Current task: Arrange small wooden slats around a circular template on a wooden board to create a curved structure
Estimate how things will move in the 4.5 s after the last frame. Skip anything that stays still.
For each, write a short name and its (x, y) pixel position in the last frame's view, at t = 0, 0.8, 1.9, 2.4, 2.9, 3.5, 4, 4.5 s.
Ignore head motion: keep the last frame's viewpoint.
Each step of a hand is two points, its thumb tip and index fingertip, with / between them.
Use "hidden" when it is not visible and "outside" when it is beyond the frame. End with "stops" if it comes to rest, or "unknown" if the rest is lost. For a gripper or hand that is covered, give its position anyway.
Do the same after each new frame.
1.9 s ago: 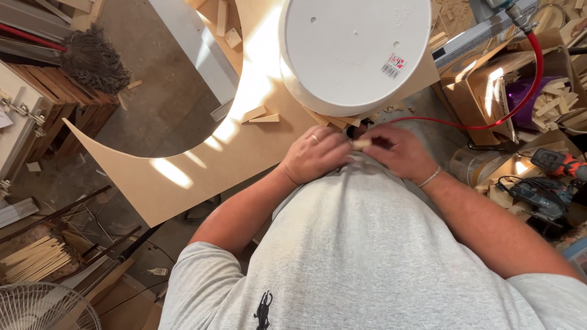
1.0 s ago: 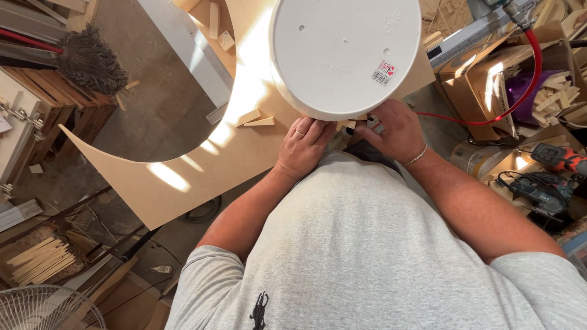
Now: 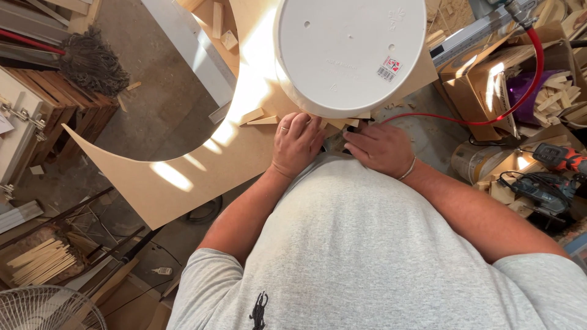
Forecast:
right hand: (347, 141)/(346, 135) (347, 140)/(342, 131) (355, 132)/(354, 125) (356, 133)/(354, 125) (367, 122)/(369, 119) (350, 142)/(346, 133) (342, 144)/(335, 130) (342, 145)/(334, 129)

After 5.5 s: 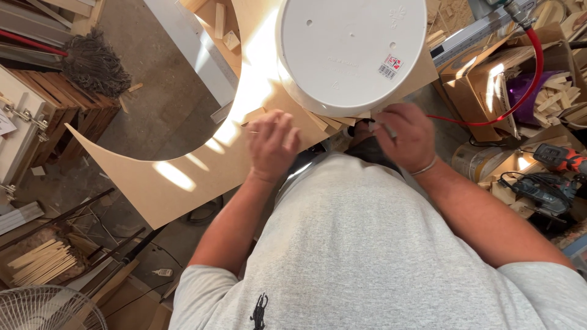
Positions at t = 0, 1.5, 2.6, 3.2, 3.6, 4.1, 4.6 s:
small wooden slat: hidden (398, 101) (378, 110) stops
left hand: (297, 129)/(293, 116) (338, 140)/(333, 133) (339, 142)/(339, 135) (303, 134)/(299, 126) (285, 129)/(277, 118) (264, 121)/(245, 107) (264, 122)/(244, 107)
right hand: (374, 124)/(375, 116) (394, 103)/(400, 95) (381, 115)/(391, 107) (381, 112)/(389, 102) (379, 112)/(388, 102) (380, 112)/(388, 101) (377, 120)/(382, 115)

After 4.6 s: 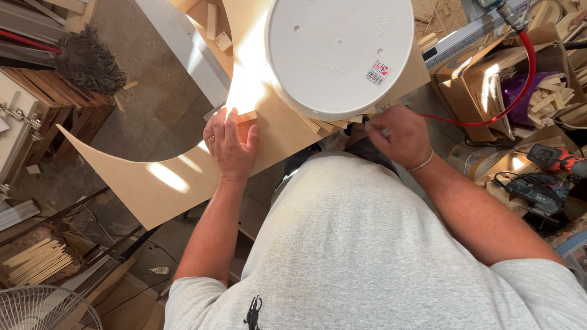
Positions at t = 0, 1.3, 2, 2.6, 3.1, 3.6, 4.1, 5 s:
left hand: (255, 126)/(235, 110) (314, 146)/(313, 132) stops
right hand: (368, 125)/(372, 120) (381, 117)/(381, 109) (381, 118)/(379, 112) (373, 118)/(376, 106) (374, 117)/(375, 105) (371, 120)/(376, 114) (378, 116)/(373, 105) (356, 135)/(353, 132)

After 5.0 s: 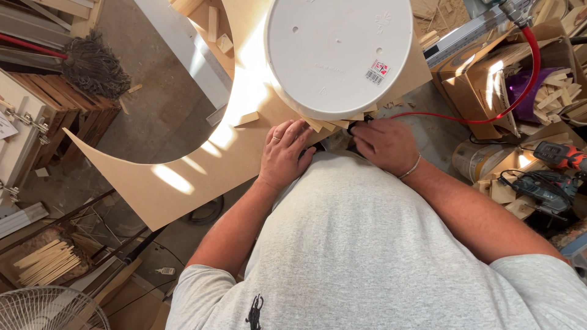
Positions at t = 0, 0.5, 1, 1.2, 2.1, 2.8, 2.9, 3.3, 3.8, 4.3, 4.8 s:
small wooden slat: (246, 118) (246, 118) (246, 118) (246, 119) (349, 144) (388, 101) stops
left hand: (313, 148)/(313, 130) (314, 149)/(313, 130) (291, 138)/(287, 122) (252, 127)/(241, 109) (337, 152)/(337, 149) (309, 139)/(306, 134) (312, 138)/(308, 132) (318, 137)/(310, 131) stops
right hand: (357, 134)/(354, 131) (348, 140)/(342, 134) (349, 143)/(345, 138) (362, 133)/(361, 131) (354, 145)/(351, 136) (394, 99)/(398, 93) (392, 100)/(398, 94) (390, 100)/(396, 95) stops

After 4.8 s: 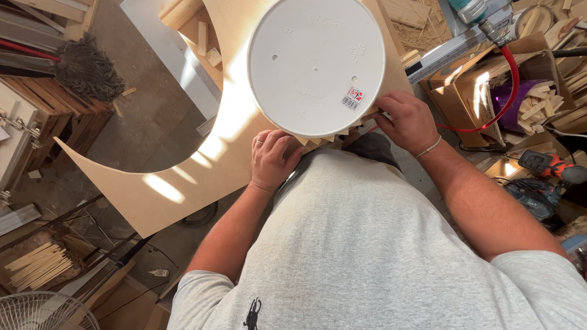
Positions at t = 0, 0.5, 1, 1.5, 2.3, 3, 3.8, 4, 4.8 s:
right hand: (373, 114)/(375, 106) (370, 112)/(374, 106) (368, 112)/(373, 106) (368, 116)/(371, 104) (353, 143)/(355, 138) (345, 151)/(343, 144) (341, 152)/(338, 144) (342, 152)/(339, 142) (378, 116)/(378, 111)

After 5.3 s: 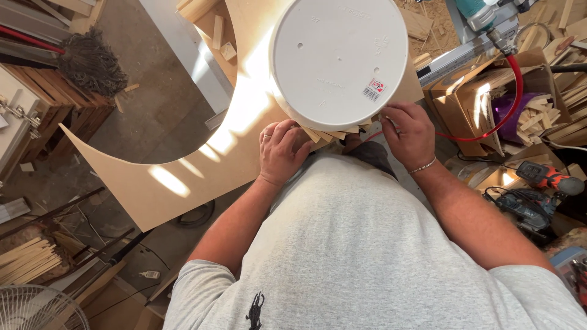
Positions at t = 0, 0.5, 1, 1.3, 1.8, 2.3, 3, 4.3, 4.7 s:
small wooden slat: (376, 116) (379, 113) (378, 113) (378, 114) (378, 114) (378, 114) (377, 115) (314, 144) (301, 151)
small wooden slat: (312, 136) (312, 136) (312, 136) (312, 136) (312, 136) (312, 136) hidden (270, 153) (259, 159)
left hand: (312, 141)/(300, 131) (312, 141)/(301, 132) (312, 141)/(301, 132) (312, 141)/(301, 131) (312, 141)/(300, 131) (312, 141)/(300, 131) (334, 157)/(342, 151) (272, 155)/(269, 155) (275, 151)/(256, 134)
right hand: (383, 116)/(383, 111) (381, 116)/(384, 106) (380, 116)/(384, 108) (378, 118)/(385, 109) (362, 141)/(361, 134) (360, 142)/(360, 136) (359, 134)/(374, 116) (324, 146)/(322, 137) (358, 132)/(358, 124)

